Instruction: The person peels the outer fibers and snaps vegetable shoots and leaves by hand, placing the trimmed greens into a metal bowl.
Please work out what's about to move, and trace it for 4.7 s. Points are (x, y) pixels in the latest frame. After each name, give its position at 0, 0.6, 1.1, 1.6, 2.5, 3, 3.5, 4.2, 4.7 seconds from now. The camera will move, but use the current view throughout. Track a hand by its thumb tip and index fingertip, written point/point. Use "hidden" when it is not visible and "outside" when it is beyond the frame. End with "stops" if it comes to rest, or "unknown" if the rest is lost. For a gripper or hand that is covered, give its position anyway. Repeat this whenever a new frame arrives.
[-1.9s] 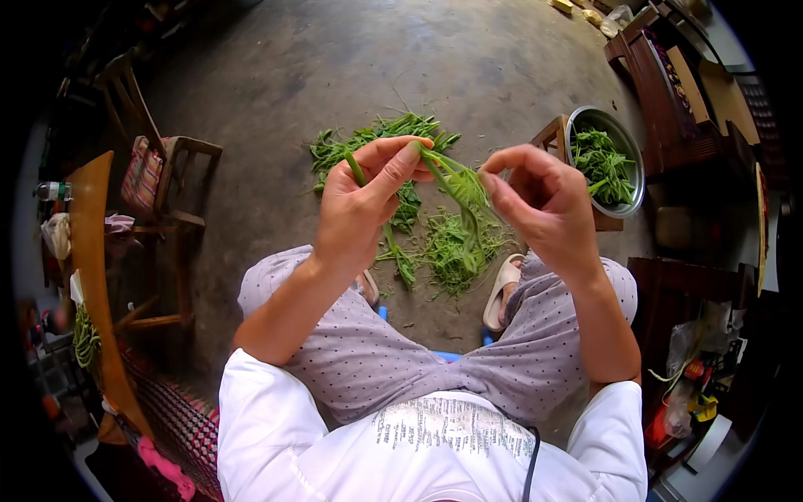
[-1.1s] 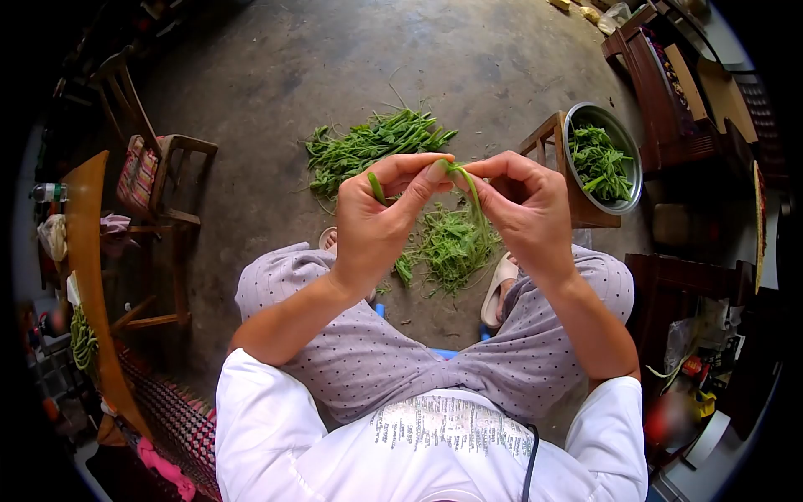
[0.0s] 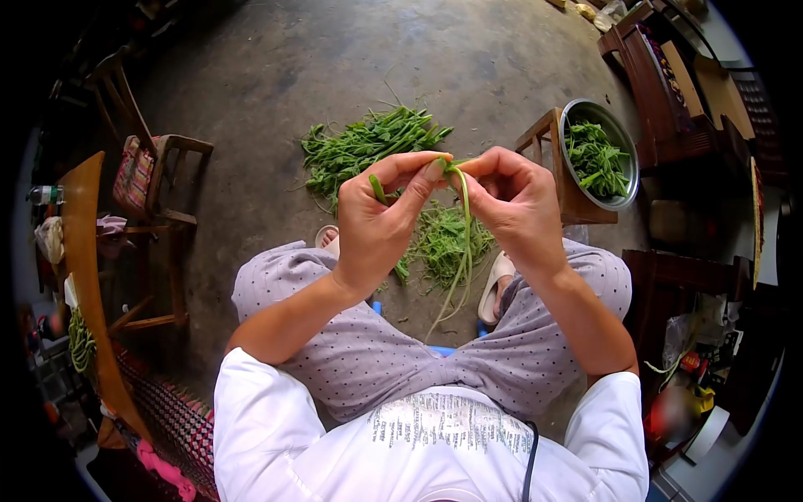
leafy green vegetable shoot: (449, 171) (443, 164) (422, 167) (441, 159) (426, 168) (435, 169) (453, 172) (453, 169) (407, 162)
left hand: (438, 170)/(444, 155) (423, 153)/(433, 142) (398, 146)/(424, 143) (431, 162)/(438, 149) (410, 159)/(432, 139) (416, 159)/(436, 146) (436, 180)/(446, 160) (433, 180)/(440, 159) (385, 135)/(404, 127)
right hand: (456, 178)/(459, 181) (463, 172)/(461, 170) (488, 179)/(488, 169) (478, 204)/(490, 194) (472, 202)/(468, 199) (485, 197)/(479, 195) (478, 177)/(475, 162) (468, 174)/(473, 170) (583, 153)/(562, 139)

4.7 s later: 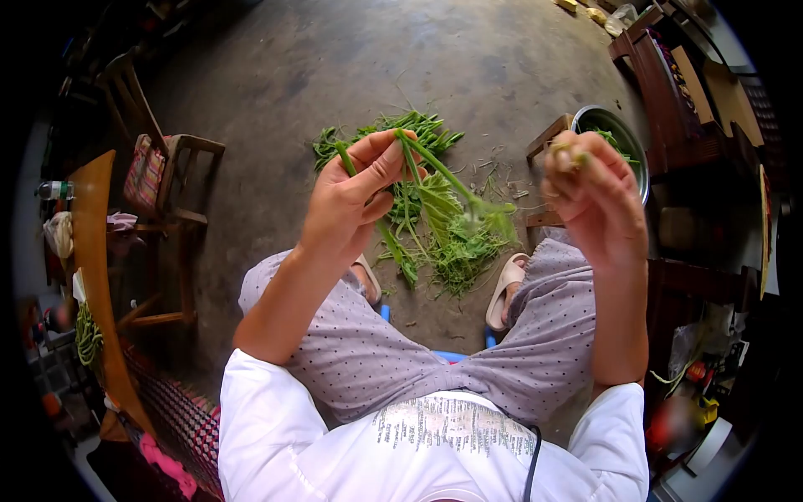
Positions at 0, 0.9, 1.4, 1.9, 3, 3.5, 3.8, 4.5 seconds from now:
leafy green vegetable shoot: (414, 169) (431, 154) (436, 156) (393, 152) (442, 154) (436, 158) (433, 167) (433, 166)
left hand: (391, 142)/(411, 134) (411, 136)/(413, 129) (419, 143)/(423, 127) (367, 126)/(379, 101) (424, 153)/(439, 127) (423, 151)/(435, 130) (421, 148)/(425, 134) (421, 125)/(421, 128)
right hand: (591, 162)/(570, 147) (453, 222)/(454, 211) (459, 190)/(450, 193) (478, 232)/(466, 197) (516, 206)/(501, 185) (533, 166)/(522, 147) (535, 170)/(512, 153) (487, 211)/(478, 212)

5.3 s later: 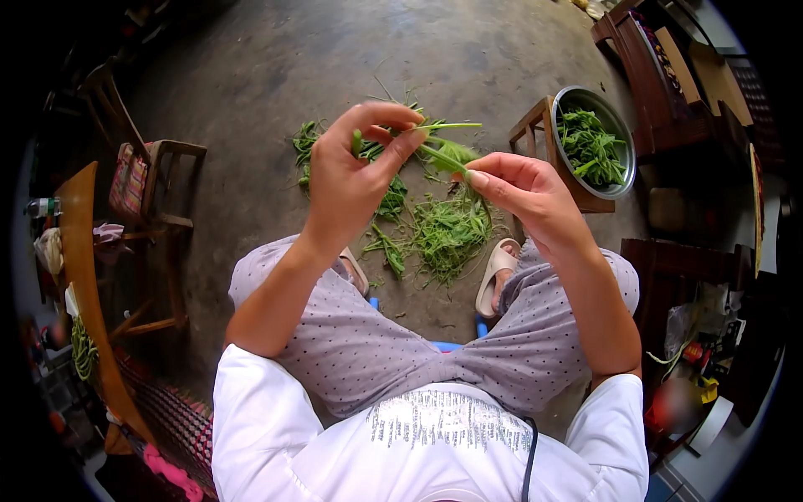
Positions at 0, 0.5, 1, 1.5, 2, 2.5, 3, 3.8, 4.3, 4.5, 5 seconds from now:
leafy green vegetable shoot: (427, 148) (439, 170) (453, 169) (448, 165) (437, 155) (402, 139) (367, 137) (359, 155) (285, 138) (286, 127) (399, 164)
left hand: (417, 130)/(409, 112) (425, 184)/(459, 165) (450, 167)/(457, 154) (440, 170)/(448, 151) (433, 150)/(436, 139) (386, 109)/(400, 103) (351, 102)/(367, 99) (343, 103)/(356, 101) (271, 94)/(283, 88) (323, 91)/(329, 89) (435, 171)/(437, 161)
right hand: (475, 178)/(462, 175) (480, 179)/(466, 184) (480, 169)/(478, 166) (472, 166)/(473, 161) (461, 151)/(456, 158) (443, 186)/(451, 184) (432, 205)/(427, 198) (438, 218)/(419, 223) (467, 192)/(458, 193) (485, 185)/(471, 188) (465, 209)/(454, 199)

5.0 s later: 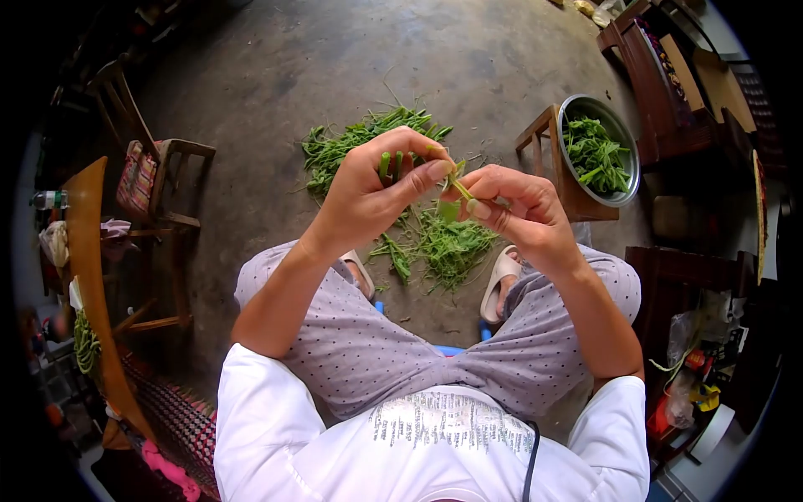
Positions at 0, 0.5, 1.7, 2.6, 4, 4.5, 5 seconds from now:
leafy green vegetable shoot: (408, 168) (410, 166) (395, 160) (395, 163) (411, 184) (442, 185) (452, 178)
left hand: (442, 175)/(444, 166) (435, 159)/(444, 161) (430, 155)/(437, 136) (448, 148)/(452, 139) (401, 103)/(465, 125) (419, 110)/(478, 121) (451, 173)/(457, 166)
right hand: (471, 212)/(461, 203) (474, 217)/(474, 209) (524, 136)/(477, 139) (475, 156)/(485, 159) (619, 146)/(633, 141) (471, 211)/(469, 212) (471, 222)/(481, 218)

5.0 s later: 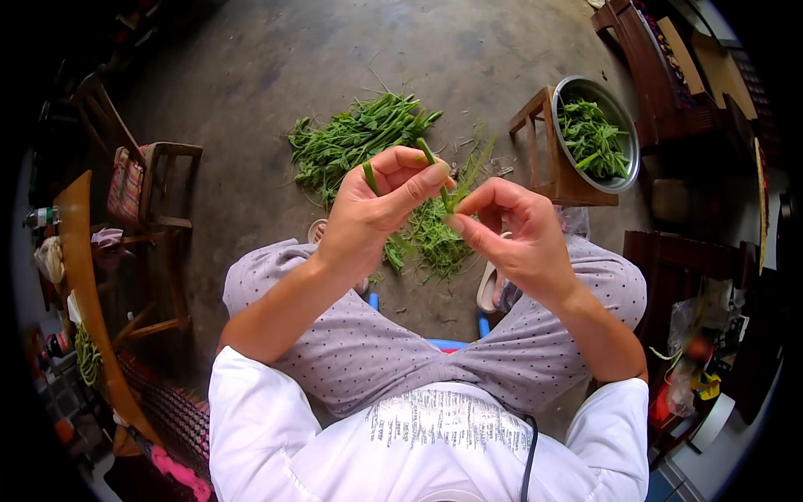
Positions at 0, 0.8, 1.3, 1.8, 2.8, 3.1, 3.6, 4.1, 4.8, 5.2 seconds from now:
leafy green vegetable shoot: (433, 176) (456, 194) (455, 193) (450, 183) (376, 149) (392, 169) (444, 190) (439, 180) (382, 161) (487, 118)
left hand: (430, 171)/(438, 162) (445, 194)/(456, 180) (451, 196)/(458, 181) (446, 192)/(447, 178) (371, 118)/(383, 119) (410, 145)/(418, 139) (439, 187)/(448, 176) (431, 183)/(435, 172) (386, 122)/(402, 121) (489, 72)/(499, 68)
right hand: (455, 224)/(467, 218) (496, 200)/(491, 182) (489, 194)/(481, 176) (479, 186)/(470, 175) (691, 226)/(699, 175) (586, 151)/(557, 140) (479, 189)/(477, 175) (470, 183)/(468, 172) (519, 225)/(498, 218) (467, 287)/(459, 275)

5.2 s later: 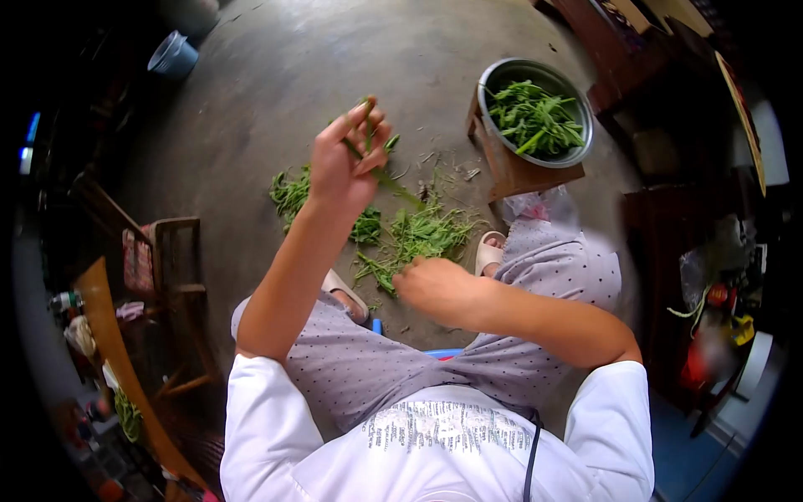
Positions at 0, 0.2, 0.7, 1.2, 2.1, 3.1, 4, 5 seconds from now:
leafy green vegetable shoot: (374, 151) (507, 60) hidden hidden hidden hidden hidden hidden
long thick green vegetable shoot: hidden hidden hidden hidden (309, 148) (305, 221) (306, 208) (318, 208)
left hand: (361, 111)/(372, 102) (504, 47)/(511, 50) (335, 153)/(332, 149) (343, 185)/(337, 179) (307, 152)/(312, 154) (287, 228)/(282, 217) (301, 218)/(293, 203) (314, 220)/(308, 206)
right hand: (419, 299)/(409, 290) (430, 296)/(414, 282) (415, 267)/(408, 258) (407, 257)/(404, 249) (387, 237)/(380, 230) (341, 213)/(310, 207) (326, 209)/(316, 196) (336, 205)/(327, 199)

